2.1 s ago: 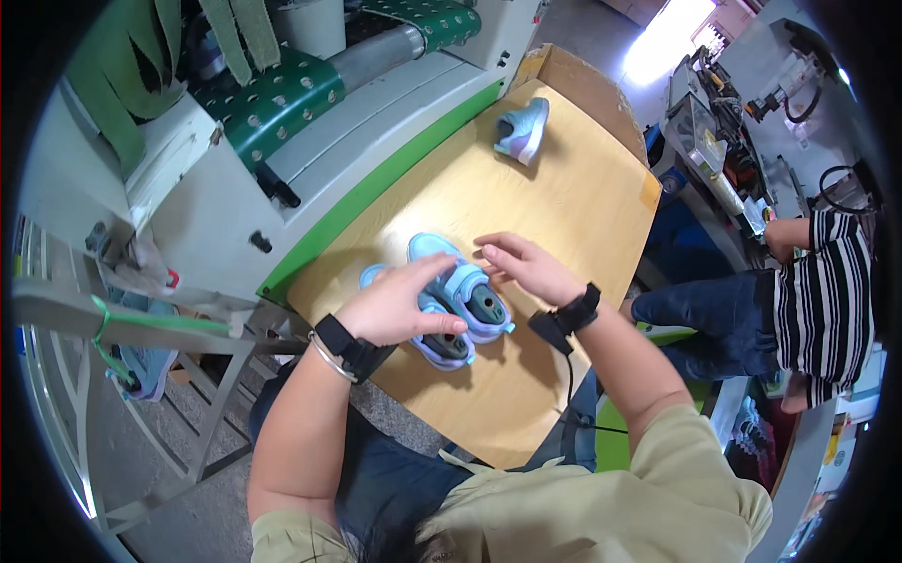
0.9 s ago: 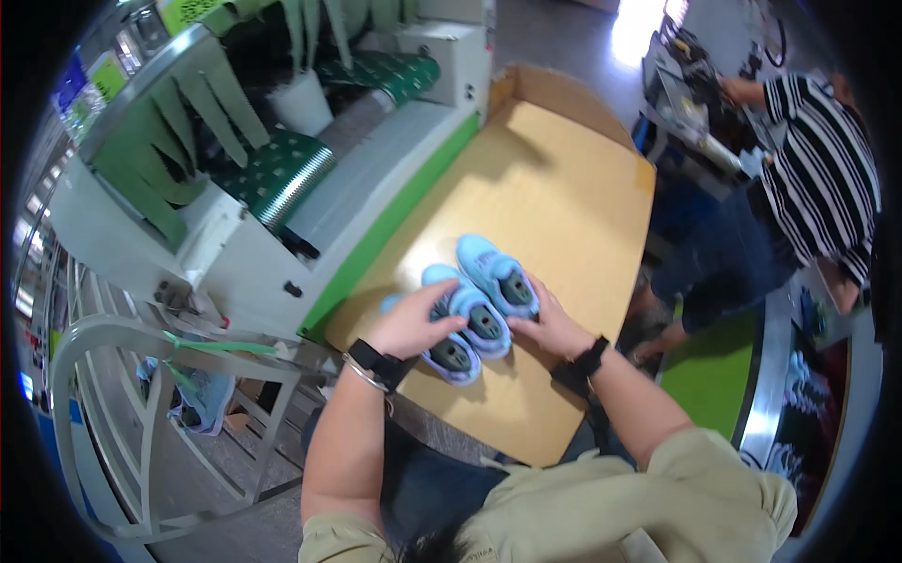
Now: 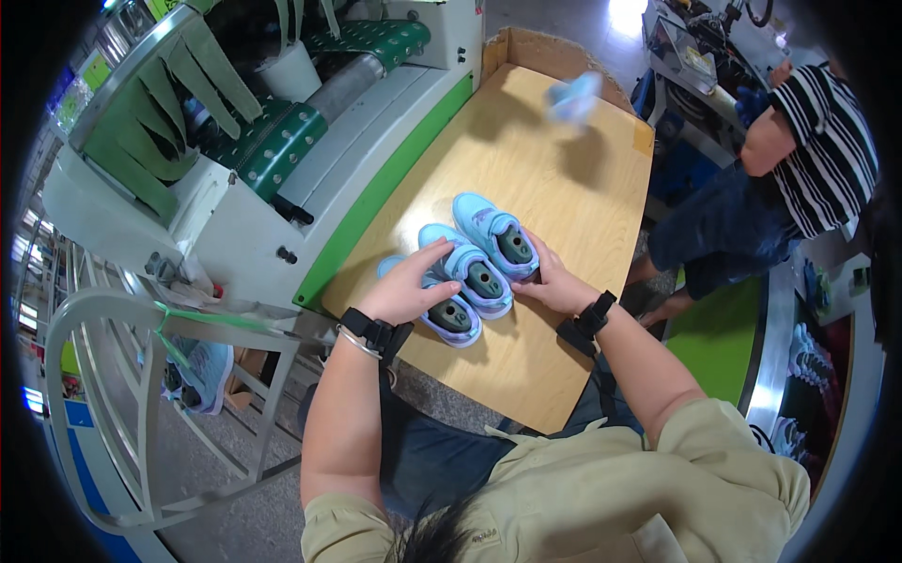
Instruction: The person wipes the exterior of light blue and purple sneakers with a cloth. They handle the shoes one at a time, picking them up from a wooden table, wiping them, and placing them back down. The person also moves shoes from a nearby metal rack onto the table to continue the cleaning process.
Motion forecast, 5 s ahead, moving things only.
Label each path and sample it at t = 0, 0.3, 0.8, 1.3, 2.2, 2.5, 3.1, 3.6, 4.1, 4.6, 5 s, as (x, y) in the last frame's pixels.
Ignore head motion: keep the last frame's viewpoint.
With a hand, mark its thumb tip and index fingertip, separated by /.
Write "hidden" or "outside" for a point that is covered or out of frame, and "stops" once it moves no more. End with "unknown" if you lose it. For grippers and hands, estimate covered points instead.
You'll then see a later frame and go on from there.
light blue and purple sneaker: (574, 99) (574, 99) (574, 99) (512, 157) (529, 200) (550, 208) (545, 205) (527, 204) stops
left hand: (458, 290)/(451, 246) (457, 289)/(451, 245) (458, 291)/(451, 247) (460, 290)/(453, 248) (443, 289)/(440, 247) (431, 282)/(438, 238) (432, 281)/(436, 238) (446, 285)/(441, 241) (446, 284)/(439, 239) unknown
right hand: (513, 286)/(521, 227) (512, 287)/(521, 227) (513, 204)/(509, 187) (518, 172)/(541, 151) (511, 234)/(517, 192) (518, 237)/(522, 187) stops

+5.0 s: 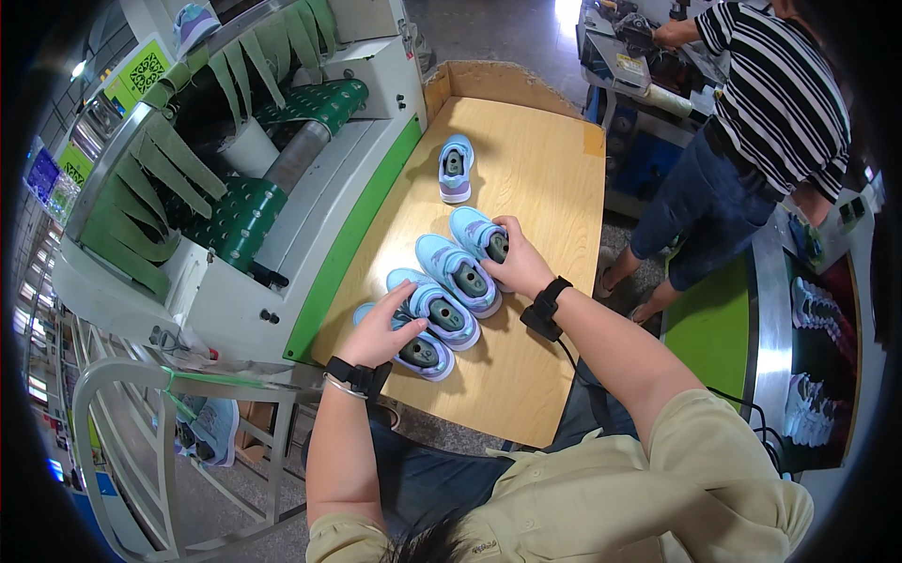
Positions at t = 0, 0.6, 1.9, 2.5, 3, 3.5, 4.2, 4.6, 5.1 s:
light blue and purple sneaker: (458, 274) (458, 274) (458, 274) (458, 274) (458, 274) (458, 274) (458, 274) (464, 235) (318, 88)
light blue and purple sneaker: (481, 238) (481, 238) (479, 242) (472, 242) (360, 126) (208, 126) stops
light blue and purple sneaker: (455, 169) (455, 169) (455, 169) (455, 169) (455, 169) (455, 169) (333, 217) (271, 215) (256, 208)
light blue and purple sneaker: hidden (621, 60) (468, 167) (243, 217) (205, 221) (162, 212) stops
left hand: (424, 325)/(414, 285) (425, 325)/(414, 287) (387, 272)/(383, 253) (256, 245)/(320, 200) (235, 255)/(261, 220) (260, 251)/(285, 220) (275, 246)/(340, 210) (270, 243)/(291, 206) (274, 239)/(304, 221)
right hand: (488, 259)/(498, 223) (487, 259)/(497, 223) (474, 168)/(496, 166) (500, 272)/(497, 225) (452, 133)/(457, 86) (390, 144)/(390, 103) (455, 238)/(447, 190) (483, 230)/(486, 191) (338, 75)/(343, 52)

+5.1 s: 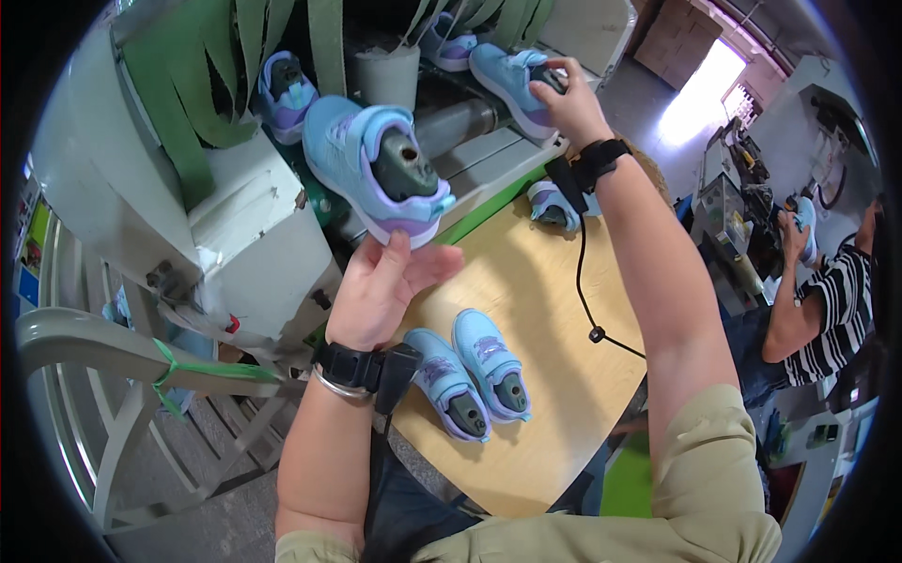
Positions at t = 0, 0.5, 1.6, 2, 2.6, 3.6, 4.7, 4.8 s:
light blue and purple sneaker: (490, 365) (490, 365) (490, 365) (490, 365) (519, 344) (428, 74) stops
light blue and purple sneaker: (517, 87) (497, 80) (497, 80) (497, 80) (497, 80) hidden hidden hidden
light blue and purple sneaker: (376, 166) (355, 144) (312, 126) (312, 126) (312, 126) (312, 126) hidden hidden
light blue and purple sneaker: (558, 204) (558, 204) (531, 353) (549, 310) (377, 188) (321, 164) (276, 138) (276, 138)
light blue and purple sneaker: hidden hidden (471, 301) (471, 301) (471, 301) (483, 266) (475, 364) (475, 363)
left hand: (393, 231)/(425, 224) (370, 218)/(403, 196) (403, 247)/(426, 217) (485, 303)/(495, 281) (364, 219)/(416, 200) (339, 227)/(374, 187) (347, 228)/(383, 195) (347, 228)/(384, 195)
right hand: (530, 85)/(546, 66) (573, 97)/(556, 105) (526, 370)/(555, 335) (579, 325)/(582, 276) (549, 348)/(563, 307) (490, 287)/(497, 253) (486, 387)/(509, 336) (486, 386)/(509, 335)

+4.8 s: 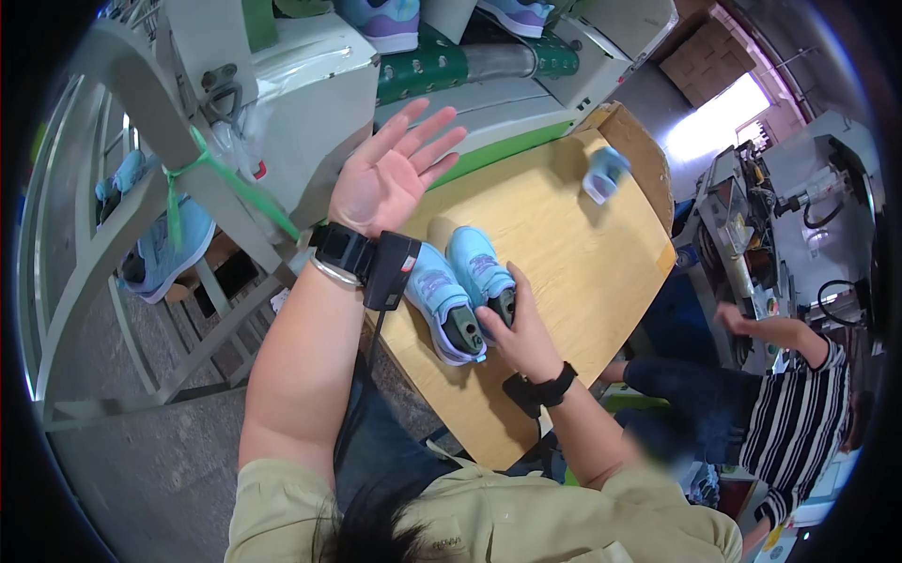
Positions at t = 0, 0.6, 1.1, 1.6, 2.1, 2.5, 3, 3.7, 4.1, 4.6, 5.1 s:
light blue and purple sneaker: (444, 305) (444, 305) (444, 305) (444, 305) (444, 305) (444, 305) (444, 305) (444, 305) (444, 305) (444, 305) (580, 131)
light blue and purple sneaker: (482, 276) (491, 282) (491, 282) (491, 282) (603, 86) (541, 14) stops
light blue and purple sneaker: (605, 175) (605, 175) (575, 219) (550, 72) (479, 24) (464, 9) (442, 13) stops
light blue and purple sneaker: hidden hidden hidden hidden hidden (607, 134) (607, 134) (548, 190) (524, 235) (501, 77) (443, 46)
left hand: (396, 115)/(430, 101) (418, 122)/(446, 111) (451, 153)/(467, 149) (450, 124)/(510, 148) (452, 106)/(458, 95) (433, 96)/(444, 74) (441, 130)/(454, 113) (459, 143)/(461, 125) (475, 171)/(464, 163) (456, 110)/(498, 116) (421, 97)/(457, 91)
right hand: (483, 310)/(511, 266) (526, 189)/(547, 157) (561, 208)/(597, 216) (507, 294)/(543, 244) (609, 121)/(640, 102) (520, 91)/(532, 48) (508, 178)/(521, 154) (534, 203)/(561, 190) (510, 274)/(532, 241) (458, 331)/(480, 275) (612, 152)/(625, 132)

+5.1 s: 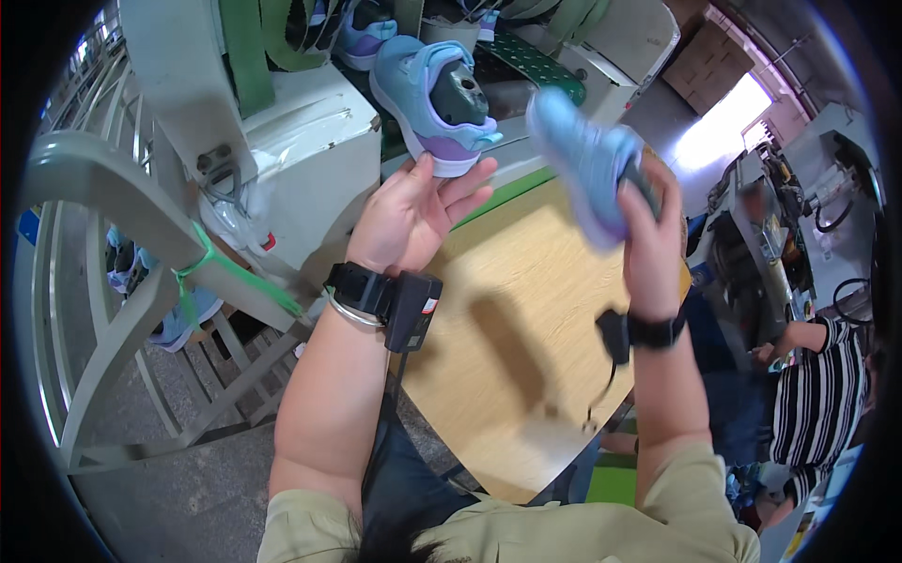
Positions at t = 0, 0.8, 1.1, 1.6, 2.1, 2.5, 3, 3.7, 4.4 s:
light blue and purple sneaker: (592, 169) (498, 10) (498, 10) (498, 10) (498, 10) (498, 10) (498, 10) hidden hidden
light blue and purple sneaker: (431, 101) (359, 29) (359, 29) (359, 29) (359, 29) (359, 29) (359, 29) (359, 29) hidden
light blue and purple sneaker: hidden (549, 216) (549, 216) (549, 216) (549, 216) (549, 216) (493, 356) (511, 378) (511, 378)
light blue and purple sneaker: hidden hidden hidden hidden hidden hidden (734, 234) (595, 206) (601, 285)
left hand: (424, 147)/(462, 135) (467, 172)/(484, 156) (457, 172)/(475, 157) (454, 176)/(473, 163) (461, 175)/(480, 162) (443, 168)/(468, 155) (474, 205)/(479, 186) (524, 323)/(519, 293) (540, 284)/(516, 260)

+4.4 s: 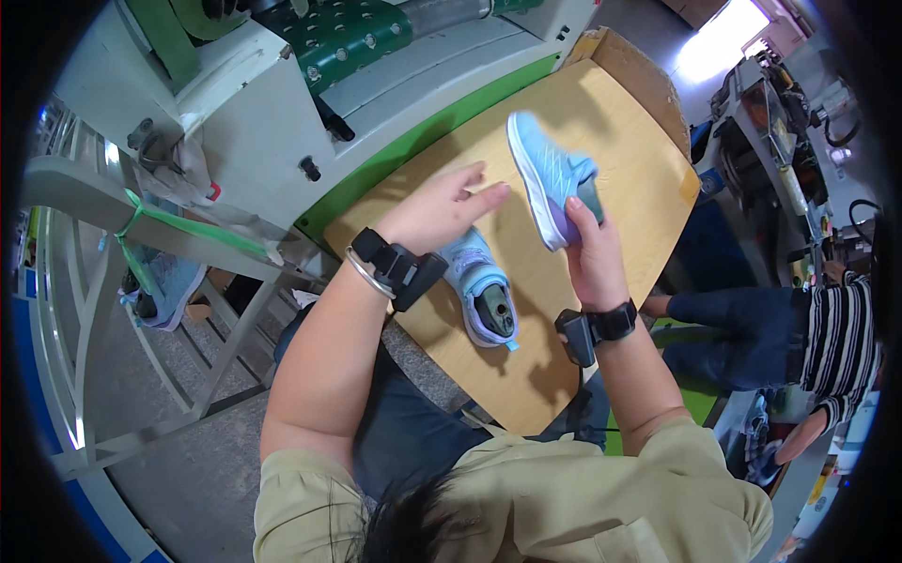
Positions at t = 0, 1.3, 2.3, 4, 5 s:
light blue and purple sneaker: (555, 180) outside outside outside hidden
light blue and purple sneaker: hidden hidden (620, 116) (542, 224) (480, 294)
left hand: (501, 190)/(480, 172) (331, 72)/(390, 62) (478, 202)/(469, 183) (478, 200)/(473, 161) (487, 212)/(472, 180)
right hand: (573, 200)/(567, 183) (513, 23)/outside (494, 343)/(495, 281) (503, 273)/(506, 243) (507, 194)/(512, 160)

